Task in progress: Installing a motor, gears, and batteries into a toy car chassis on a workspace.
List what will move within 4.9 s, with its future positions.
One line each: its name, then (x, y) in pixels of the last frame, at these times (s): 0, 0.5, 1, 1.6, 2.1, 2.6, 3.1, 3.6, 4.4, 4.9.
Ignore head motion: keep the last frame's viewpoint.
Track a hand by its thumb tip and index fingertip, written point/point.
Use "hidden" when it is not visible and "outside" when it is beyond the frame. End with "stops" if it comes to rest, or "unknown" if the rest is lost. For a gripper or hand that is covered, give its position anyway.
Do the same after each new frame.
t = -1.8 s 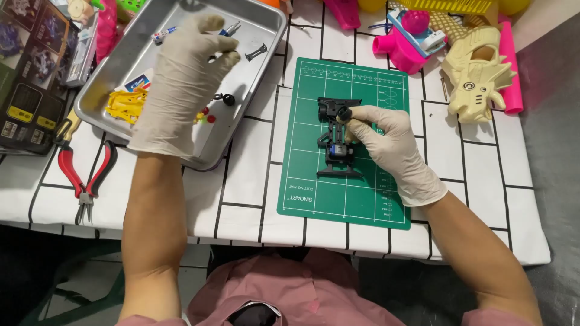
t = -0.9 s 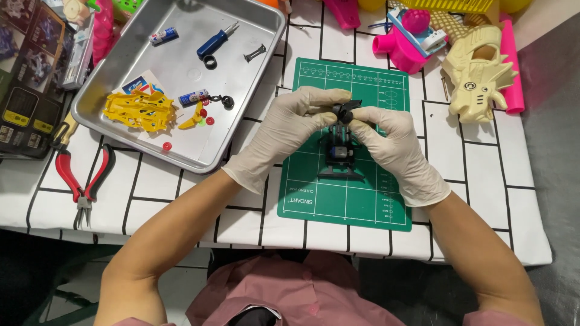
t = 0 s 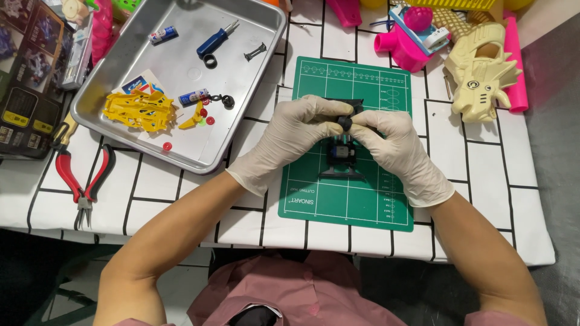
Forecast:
left hand: (348, 128)/(350, 105) (348, 131)/(351, 109) (345, 134)/(354, 117) (347, 130)/(350, 108) (347, 127)/(351, 109) (347, 128)/(350, 111) (346, 122)/(349, 102) (346, 129)/(348, 108) stops

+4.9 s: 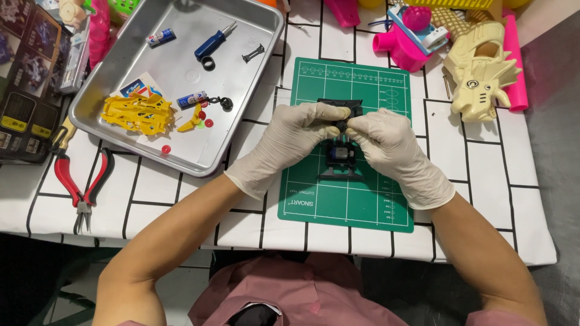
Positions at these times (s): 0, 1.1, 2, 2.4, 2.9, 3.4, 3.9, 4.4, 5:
left hand: (346, 132)/(348, 113) (343, 131)/(342, 114) (342, 131)/(341, 116) (343, 134)/(342, 117) (345, 137)/(343, 121) (345, 139)/(344, 124) (343, 139)/(343, 123) (343, 130)/(346, 105) (341, 136)/(345, 116)
right hand: (346, 127)/(345, 127) (347, 129)/(345, 130) (344, 129)/(343, 132) (343, 130)/(345, 134) (342, 131)/(346, 136) (342, 133)/(347, 139) (342, 135)/(346, 139) (353, 128)/(355, 126) (347, 134)/(347, 136)

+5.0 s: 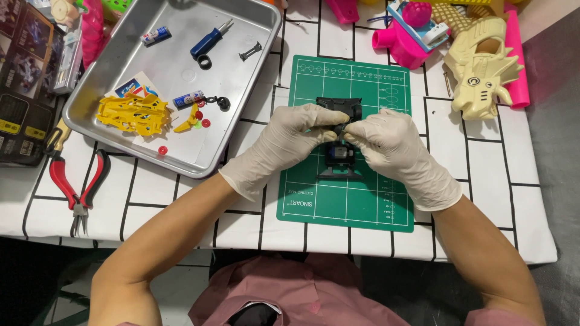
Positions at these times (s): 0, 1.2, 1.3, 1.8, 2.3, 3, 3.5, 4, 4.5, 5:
black toy car chassis: (339, 148) (339, 148) (339, 148) (339, 148) (340, 136) (342, 138) (341, 136) (340, 137) (340, 137) (336, 142)
black toy wheel: (340, 129) (338, 121) (340, 124) (337, 126) (374, 103) (397, 147) (393, 151) (390, 152) stops
thin metal axle: hidden (347, 131) (347, 131) (347, 107) (372, 83) (370, 151) (367, 157) stops
left hand: (340, 135)/(343, 115) (345, 128)/(347, 106) (346, 129)/(348, 108) (344, 131)/(341, 116) (350, 140)/(346, 111) (336, 168)/(342, 137) (332, 165)/(336, 141) (333, 165)/(335, 142) (333, 165)/(335, 142) (262, 90)/(261, 88)
right hand: (346, 133)/(346, 135) (348, 124)/(351, 112) (344, 127)/(349, 112) (337, 136)/(342, 116) (368, 112)/(376, 95) (397, 156)/(387, 150) (389, 162)/(383, 155) (388, 161)/(381, 155) (388, 164)/(381, 159) (387, 166)/(380, 160)

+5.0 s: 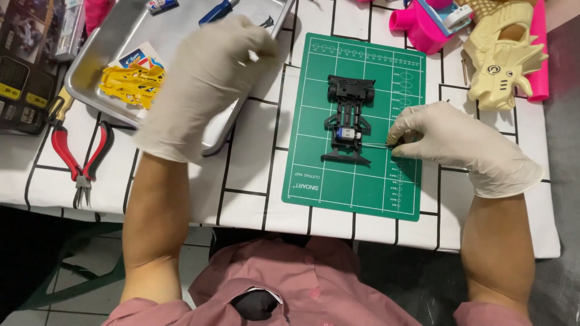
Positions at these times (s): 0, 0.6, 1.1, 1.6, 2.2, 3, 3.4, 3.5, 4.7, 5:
black toy car chassis: (348, 120) (348, 120) (348, 120) (348, 120) (348, 120) (348, 120) (348, 120) (348, 120) (348, 120) (366, 105)
left hand: (274, 65)/(274, 62) (181, 100)/(201, 98) (204, 103)/(201, 96) (244, 83)/(250, 86) (359, 145)/(368, 136) (351, 125)/(348, 142) (350, 125)/(349, 143) (350, 124)/(350, 142) (350, 162)/(351, 143) (343, 150)/(354, 141)
right hand: (397, 153)/(390, 147) (396, 154)/(391, 147) (395, 154)/(389, 147) (392, 155)/(390, 148) (392, 153)/(390, 147) (392, 153)/(390, 148) (392, 154)/(389, 148) (392, 153)/(389, 147) (392, 154)/(387, 145) (390, 147)/(378, 141)

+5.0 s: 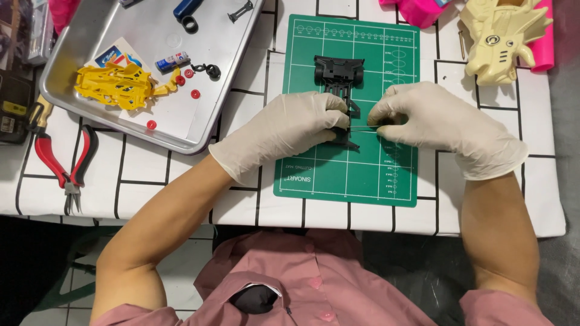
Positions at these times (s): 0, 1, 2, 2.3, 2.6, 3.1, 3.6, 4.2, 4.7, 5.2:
black toy car chassis: (341, 91) (336, 83) (335, 85) (332, 86) (327, 90) (329, 91) (320, 91) (313, 90) (312, 94) (311, 95)
thin metal axle: (363, 129) (358, 131) (356, 128) (348, 130) stops
right hand: (383, 132)/(370, 126) (371, 134)/(365, 128) (370, 130)/(366, 126) (361, 131)/(356, 128) (359, 135)/(355, 128) (355, 132)/(350, 128) (356, 132)/(351, 129) (355, 131)/(351, 131) stops

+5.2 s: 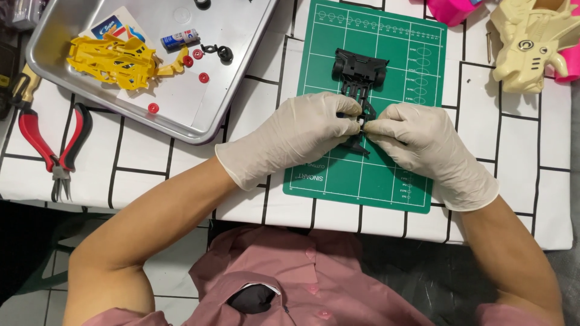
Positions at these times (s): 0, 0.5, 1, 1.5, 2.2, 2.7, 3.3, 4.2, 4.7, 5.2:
right hand: (371, 128)/(366, 128) (372, 135)/(367, 125) (375, 134)/(369, 130) (374, 131)/(368, 130) (368, 129)/(362, 130) (374, 148)/(370, 131) (375, 145)/(370, 131) (370, 144)/(364, 130) stops

